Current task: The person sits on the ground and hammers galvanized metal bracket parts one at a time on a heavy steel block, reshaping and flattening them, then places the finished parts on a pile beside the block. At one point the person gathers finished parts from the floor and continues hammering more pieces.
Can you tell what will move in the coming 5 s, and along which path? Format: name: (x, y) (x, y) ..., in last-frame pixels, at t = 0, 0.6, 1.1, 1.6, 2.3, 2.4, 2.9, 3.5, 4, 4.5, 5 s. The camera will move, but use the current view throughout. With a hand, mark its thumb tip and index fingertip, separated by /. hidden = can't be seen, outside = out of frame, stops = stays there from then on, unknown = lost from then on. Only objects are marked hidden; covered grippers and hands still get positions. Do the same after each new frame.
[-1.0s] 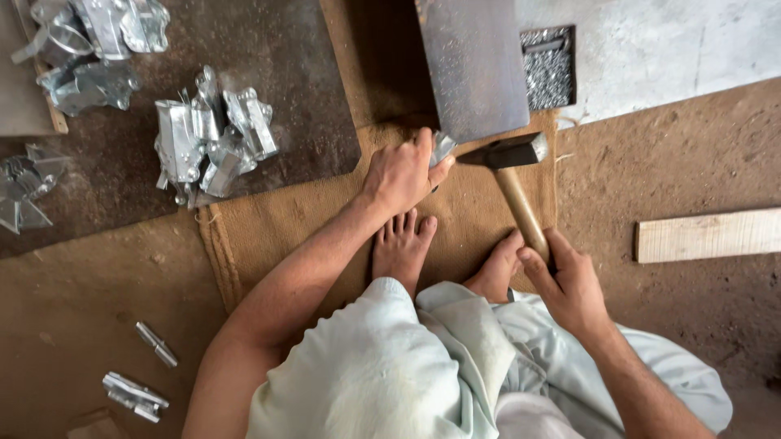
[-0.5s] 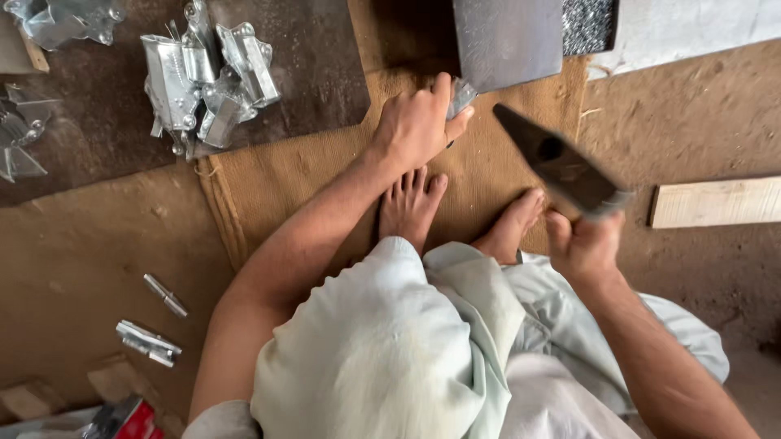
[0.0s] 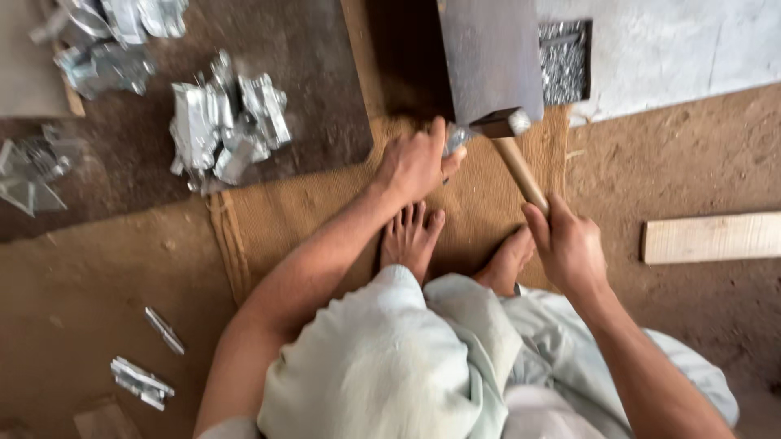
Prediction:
wooden-handled hammer: (512, 156) (499, 173) (492, 157) (555, 183) (493, 210) (490, 205) (496, 214) hidden hidden hidden hidden
galvanized metal bracket: (455, 139) (450, 142) (452, 147) (456, 136) (426, 195) (421, 188) (415, 180) (418, 189) (420, 175) (403, 109) (415, 185)
left hand: (463, 152)/(439, 130) (461, 154)/(437, 141) (461, 153)/(435, 130) (465, 151)/(438, 112) (418, 184)/(419, 180) (412, 181)/(414, 178) (405, 174)/(405, 177) (408, 172)/(410, 179) (419, 166)/(417, 166) (407, 169)/(399, 153) (414, 216)/(416, 184)
right hand: (532, 214)/(551, 219) (510, 203)/(530, 203) (504, 191)/(528, 191) (524, 194)/(540, 193) (492, 242)/(485, 234) (483, 229)/(480, 225) (486, 130)/(482, 126) (449, 180)/(459, 167) (430, 192)/(431, 177) (424, 135)/(420, 132) (435, 146)/(439, 144)

